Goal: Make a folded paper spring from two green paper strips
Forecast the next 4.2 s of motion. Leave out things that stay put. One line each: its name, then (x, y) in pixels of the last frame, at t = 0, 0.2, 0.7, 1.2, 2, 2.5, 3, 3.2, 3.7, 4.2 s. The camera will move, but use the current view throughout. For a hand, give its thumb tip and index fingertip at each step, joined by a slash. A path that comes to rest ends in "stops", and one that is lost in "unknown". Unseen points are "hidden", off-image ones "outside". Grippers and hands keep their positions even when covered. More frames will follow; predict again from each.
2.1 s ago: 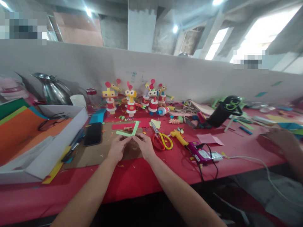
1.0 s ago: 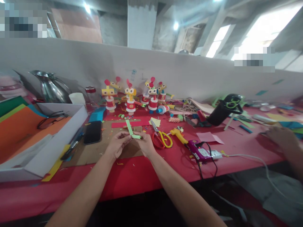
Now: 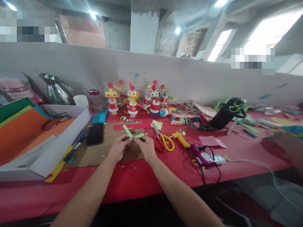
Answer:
joined green paper strips: (133, 137) (130, 136) (131, 135) (133, 136) (136, 137) (142, 130) (139, 132) (140, 131) (138, 133) (134, 135)
left hand: (134, 138)/(132, 138) (132, 136)/(131, 137) (132, 136)/(130, 135) (133, 137)/(132, 137) (137, 141)/(138, 137) (141, 140)/(139, 131) (130, 133)/(131, 133) (133, 137)/(132, 136) (129, 134)/(128, 128) (134, 138)/(134, 137)
right hand: (135, 137)/(134, 139) (138, 135)/(136, 138) (131, 141)/(132, 135) (132, 138)/(131, 141) (136, 138)/(136, 141) (142, 131)/(142, 133) (139, 133)/(139, 134) (141, 132)/(141, 134) (138, 134)/(138, 136) (134, 137)/(133, 140)

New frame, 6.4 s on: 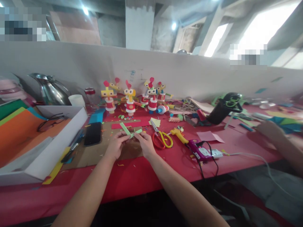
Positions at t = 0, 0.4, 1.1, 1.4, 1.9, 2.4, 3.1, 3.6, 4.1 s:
right hand: (135, 133)/(135, 137) (137, 132)/(137, 138) (130, 138)/(130, 134) (130, 138)/(130, 136) (132, 135)/(130, 134) stops

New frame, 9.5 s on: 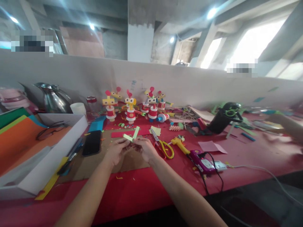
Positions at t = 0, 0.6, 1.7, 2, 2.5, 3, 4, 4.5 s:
right hand: (133, 140)/(133, 142) (131, 145)/(130, 145) (131, 143)/(129, 144) (133, 143)/(131, 145) (130, 146)/(129, 145) (129, 148)/(128, 145) (132, 142)/(129, 143) (134, 141)/(132, 141)

